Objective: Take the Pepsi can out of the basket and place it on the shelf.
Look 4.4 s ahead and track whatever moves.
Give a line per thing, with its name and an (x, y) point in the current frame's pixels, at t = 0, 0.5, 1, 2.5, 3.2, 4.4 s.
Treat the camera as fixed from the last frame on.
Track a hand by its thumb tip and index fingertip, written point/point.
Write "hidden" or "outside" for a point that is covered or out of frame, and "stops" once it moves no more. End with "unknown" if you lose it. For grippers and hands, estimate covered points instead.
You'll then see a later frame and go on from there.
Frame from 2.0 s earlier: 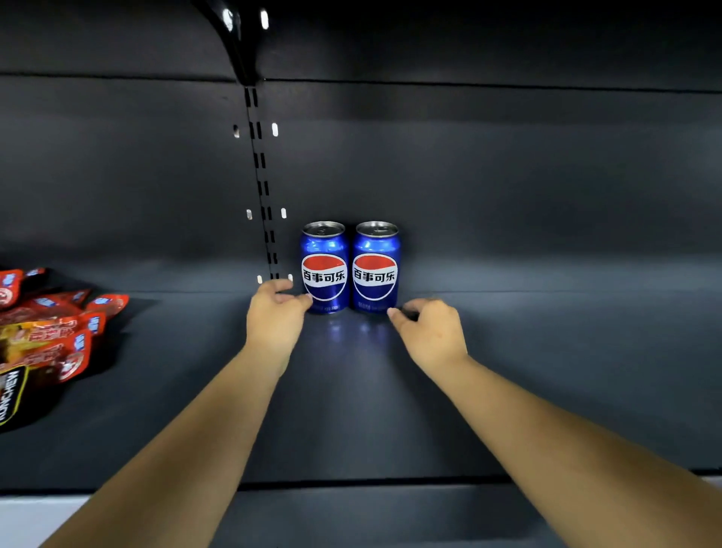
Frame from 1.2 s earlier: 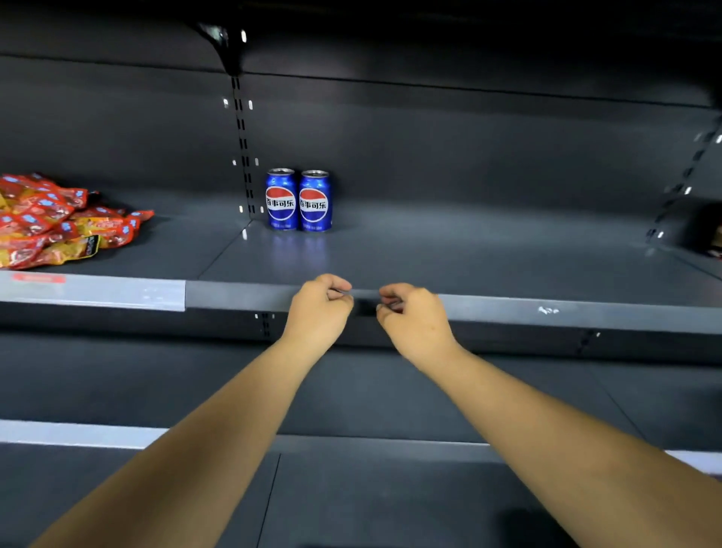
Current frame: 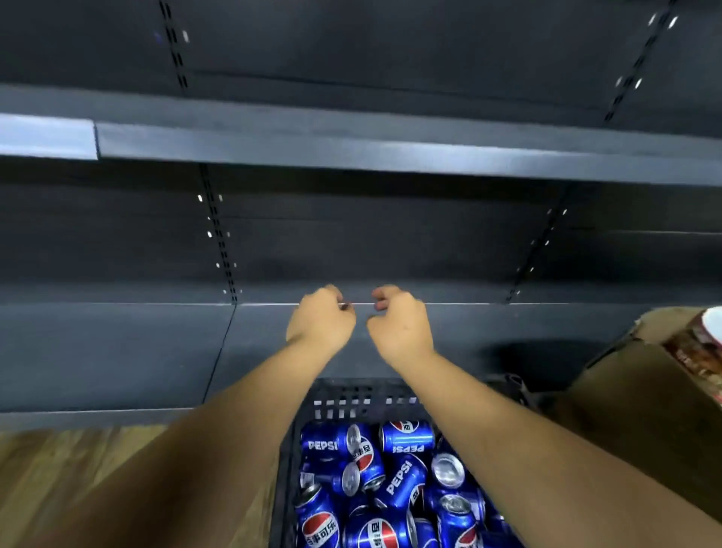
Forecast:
blue Pepsi can: (381, 531) (381, 531) (381, 531) (392, 409) outside hidden
left hand: (344, 301)/(342, 299) (364, 414)/(366, 414) (369, 470)/(375, 472) (370, 356)/(380, 363) outside unknown
right hand: (377, 317)/(371, 290) (404, 422)/(402, 411) (383, 492)/(389, 488) (364, 414)/(379, 382) outside unknown

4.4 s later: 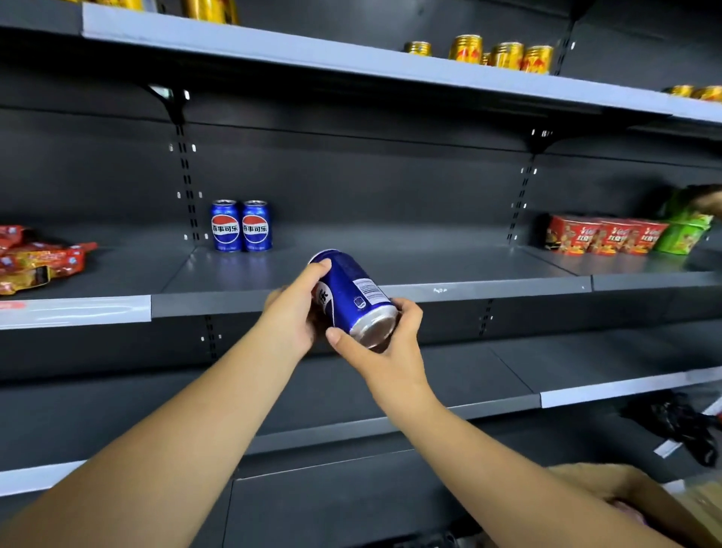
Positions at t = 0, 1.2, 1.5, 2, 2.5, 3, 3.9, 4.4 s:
blue Pepsi can: (352, 298) (347, 284) (350, 265) (365, 270) (372, 273) (399, 295) (405, 300) (338, 240)
left hand: (335, 261)/(330, 273) (342, 225)/(349, 239) (369, 213)/(345, 218) (380, 223)/(364, 228) (377, 219)/(371, 228) (412, 247)/(402, 255) (340, 267)/(346, 274) (251, 247)/(262, 245)
right hand: (328, 332)/(377, 300) (344, 310)/(328, 305) (338, 303)/(329, 283) (356, 310)/(345, 286) (362, 301)/(350, 274) (397, 327)/(364, 309) (389, 335)/(392, 312) (317, 262)/(330, 243)

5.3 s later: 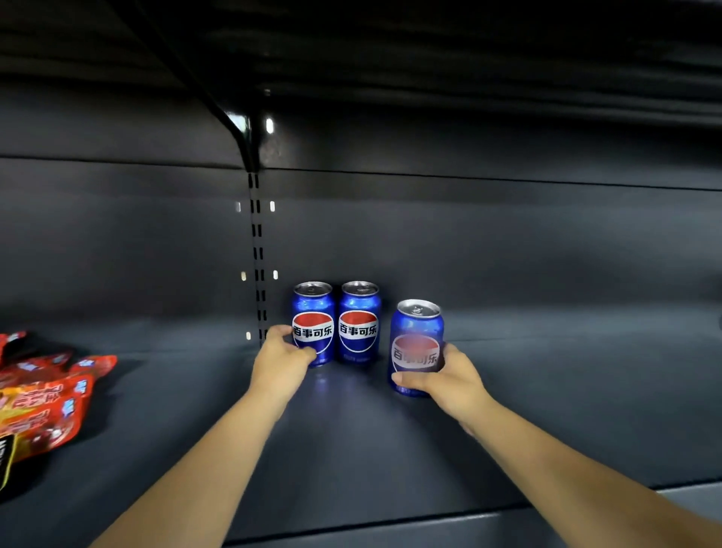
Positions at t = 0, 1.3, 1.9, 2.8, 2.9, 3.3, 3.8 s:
blue Pepsi can: (416, 347) (403, 322) stops
left hand: (312, 350)/(296, 329) (316, 360)/(307, 320) (310, 359)/(282, 326) outside outside outside outside
right hand: (394, 382)/(414, 353) (396, 356)/(431, 327) (408, 365)/(435, 324) outside outside outside outside

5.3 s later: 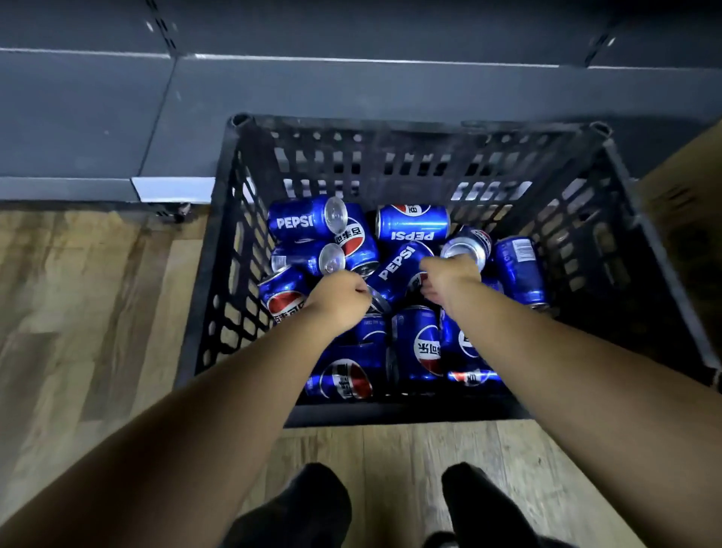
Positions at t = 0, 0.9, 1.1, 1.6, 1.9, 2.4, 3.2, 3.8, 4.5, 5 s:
blue Pepsi can: (398, 272) (395, 282) (399, 264) (438, 120) hidden hidden hidden hidden hidden hidden
left hand: (360, 298)/(363, 310) (364, 317)/(367, 323) (361, 311)/(365, 317) (301, 191)/(319, 194) unknown
right hand: (414, 264)/(424, 275) (372, 254)/(420, 266) unknown

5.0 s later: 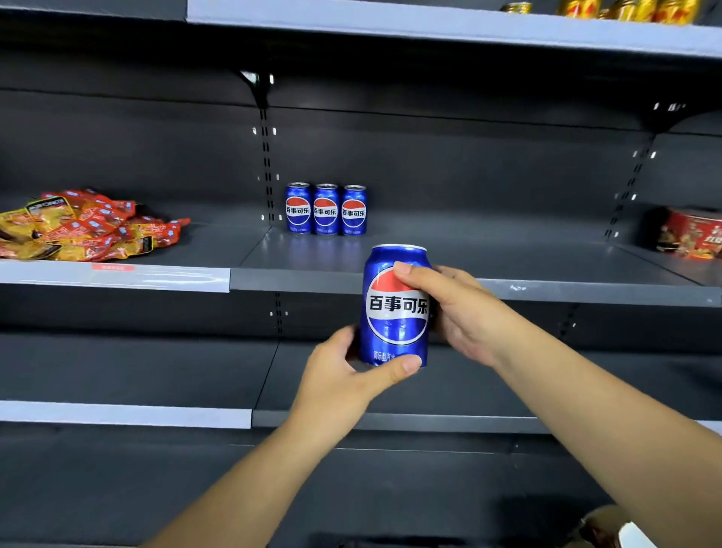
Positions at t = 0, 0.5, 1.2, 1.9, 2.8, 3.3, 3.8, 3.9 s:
blue Pepsi can: (396, 307) (398, 261) (389, 228) (385, 217) stops
left hand: (420, 363)/(396, 331) (420, 293)/(399, 279) (308, 225)/(311, 223) (296, 231)/(287, 209) (298, 235)/(284, 209) (296, 234)/(281, 208) (352, 251)/(346, 225) (368, 265)/(362, 236)
right hand: (394, 277)/(382, 281) (384, 284)/(394, 259) (371, 241)/(393, 220) (372, 234)/(393, 215) (379, 237)/(393, 228) (376, 236)/(405, 211) (393, 254)/(416, 226) (398, 267)/(420, 234)

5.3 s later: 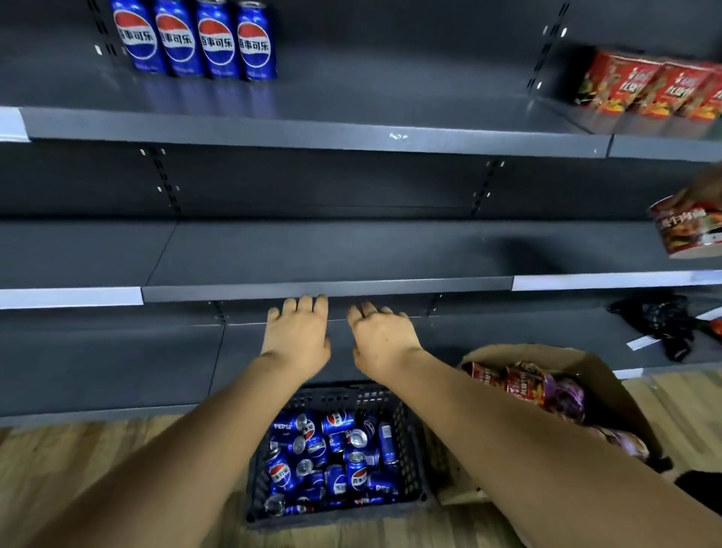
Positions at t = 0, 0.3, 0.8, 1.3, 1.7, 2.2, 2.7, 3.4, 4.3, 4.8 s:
blue Pepsi can: (361, 434) (361, 434) (361, 434) (361, 434) (361, 434) (361, 434) (368, 424) (370, 398) (399, 254) (436, 209)
left hand: (323, 328)/(320, 290) (354, 362)/(343, 329) (337, 396)/(327, 374) (327, 443)/(324, 426) (330, 434)/(329, 425) (331, 440)/(332, 430) (332, 448)/(333, 444) (335, 439)/(340, 440) (374, 234)/(390, 243) (425, 164)/(424, 171)
right hand: (358, 342)/(351, 304) (402, 353)/(383, 323) (386, 392)/(369, 372) (373, 439)/(363, 426) (361, 443)/(364, 415) (370, 441)/(349, 425) (363, 438)/(367, 410) (359, 403)/(377, 377) (392, 276)/(436, 237) (431, 257)/(480, 215)

